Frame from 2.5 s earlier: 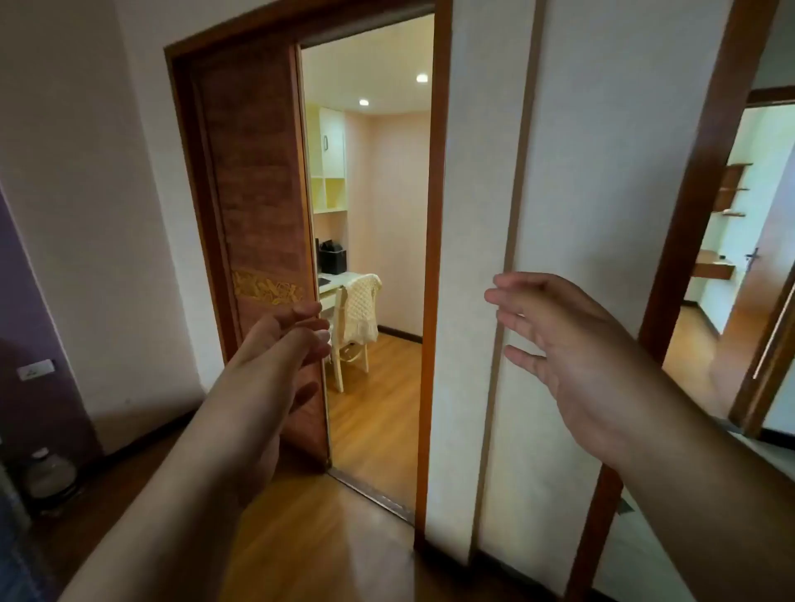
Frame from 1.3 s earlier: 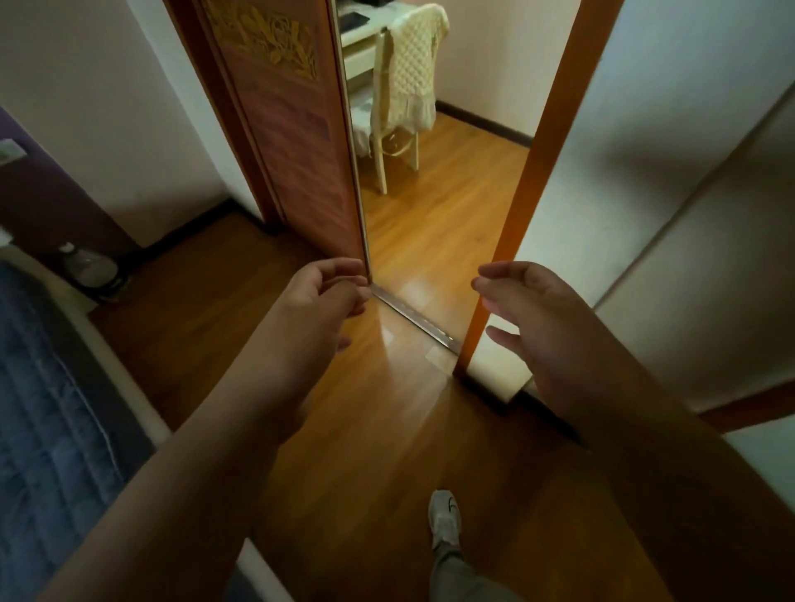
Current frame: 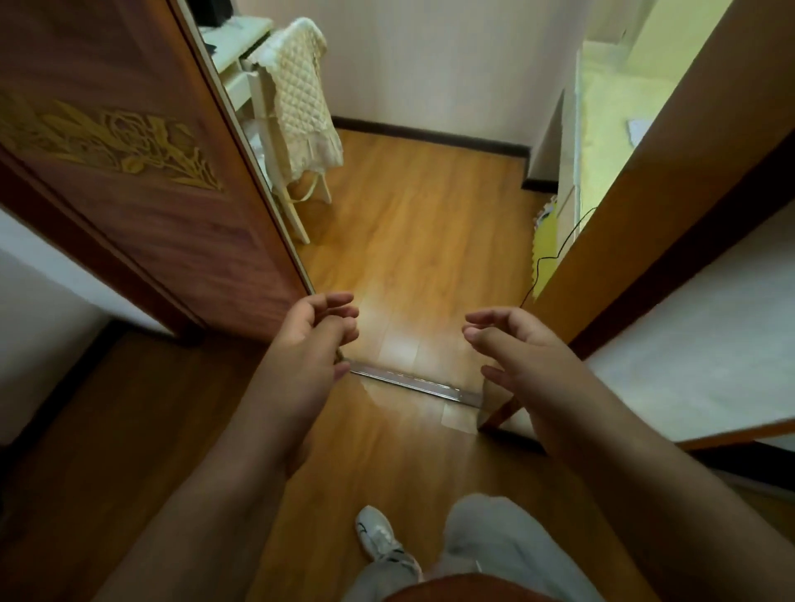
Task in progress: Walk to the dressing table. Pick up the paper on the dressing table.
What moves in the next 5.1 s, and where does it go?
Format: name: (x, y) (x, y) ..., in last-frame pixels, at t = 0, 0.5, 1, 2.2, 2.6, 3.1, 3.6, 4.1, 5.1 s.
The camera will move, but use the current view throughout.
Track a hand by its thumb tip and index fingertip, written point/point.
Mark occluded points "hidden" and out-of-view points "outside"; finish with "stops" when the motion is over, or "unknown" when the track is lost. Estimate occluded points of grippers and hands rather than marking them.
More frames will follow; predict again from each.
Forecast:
left hand: (342, 317)/(352, 290) (313, 245)/(320, 221) (365, 139)/(373, 124) (458, 15)/(469, 8) (440, 8)/outside outside outside outside (677, 17)/(690, 16)
right hand: (466, 326)/(464, 314) (430, 246)/(419, 237) (457, 159)/(453, 152) (526, 22)/(531, 19) (521, 12)/(528, 11) (557, 9)/(561, 9) outside (642, 0)/(645, 4) (689, 58)/(691, 61)

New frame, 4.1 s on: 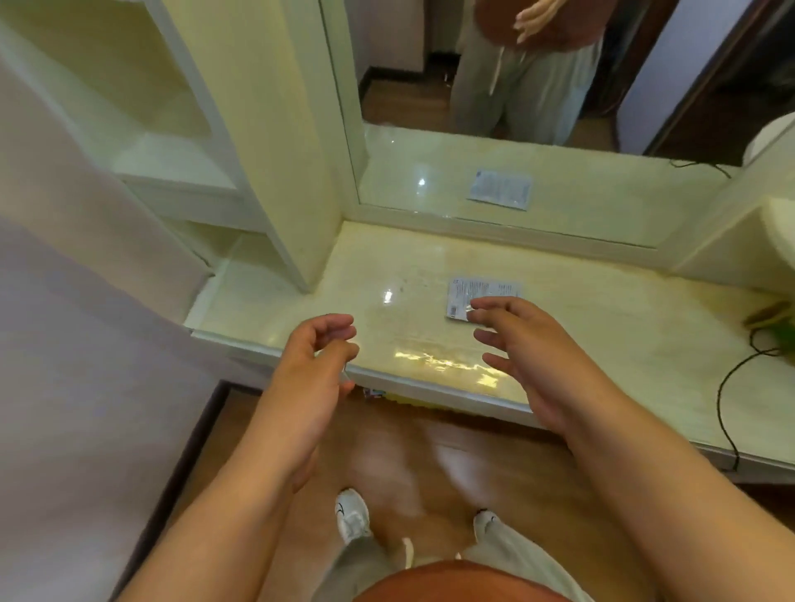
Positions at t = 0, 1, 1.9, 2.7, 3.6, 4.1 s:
white printed paper packet: (482, 299) (482, 299) (483, 299) (477, 288) (509, 246) (526, 229)
left hand: (346, 342)/(351, 313) (446, 244)/(456, 228) (471, 232)/(481, 225) (467, 228)/(475, 222) (490, 215)/(493, 180) (513, 197)/(513, 194)
right hand: (478, 312)/(467, 303) (554, 259)/(549, 256) (500, 299)/(509, 302) (513, 306)/(516, 302) (539, 234)/(532, 214) (558, 188)/(570, 167)

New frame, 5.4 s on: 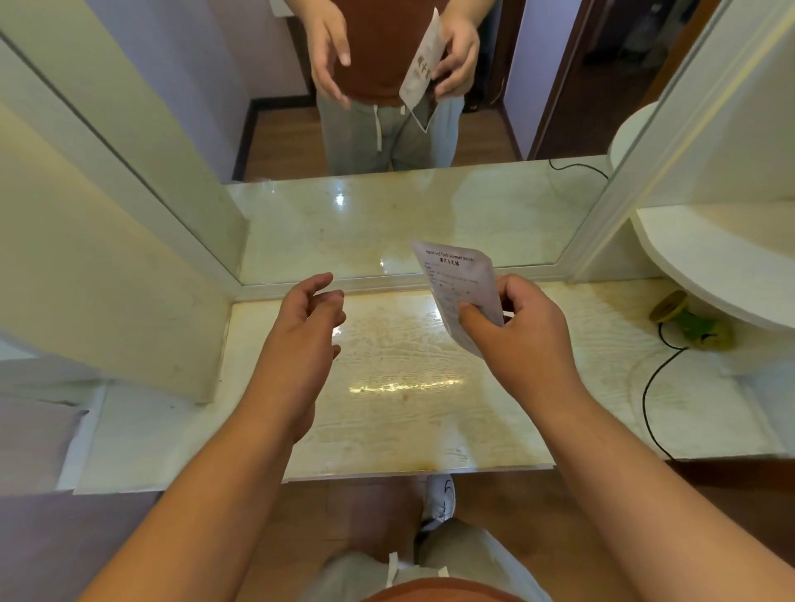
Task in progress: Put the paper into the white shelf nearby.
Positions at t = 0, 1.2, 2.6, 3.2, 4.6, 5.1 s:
white printed paper packet: (461, 295) outside outside outside outside hidden
left hand: (334, 292)/(334, 271) outside unknown
right hand: (465, 303)/(470, 300) outside outside outside outside unknown

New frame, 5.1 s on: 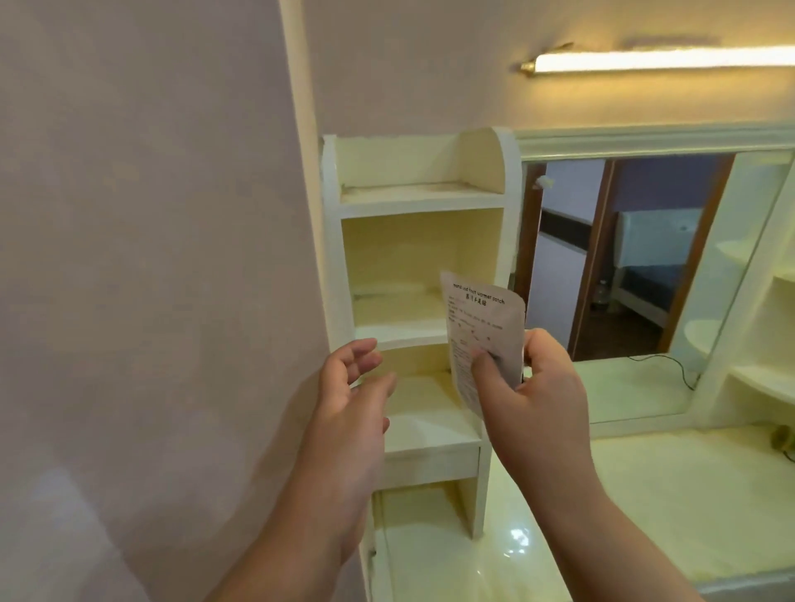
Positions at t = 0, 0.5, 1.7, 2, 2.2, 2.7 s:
white printed paper packet: (483, 340) (495, 283) (403, 313) (400, 307) (400, 308) (412, 298)
left hand: (380, 368)/(377, 336) (409, 309)/(402, 282) (399, 307)/(384, 286) stops
right hand: (476, 350)/(489, 349) (492, 301)/(503, 302) (413, 322)/(410, 319) (411, 312)/(406, 308) (408, 315)/(405, 311) (425, 291)/(417, 275)

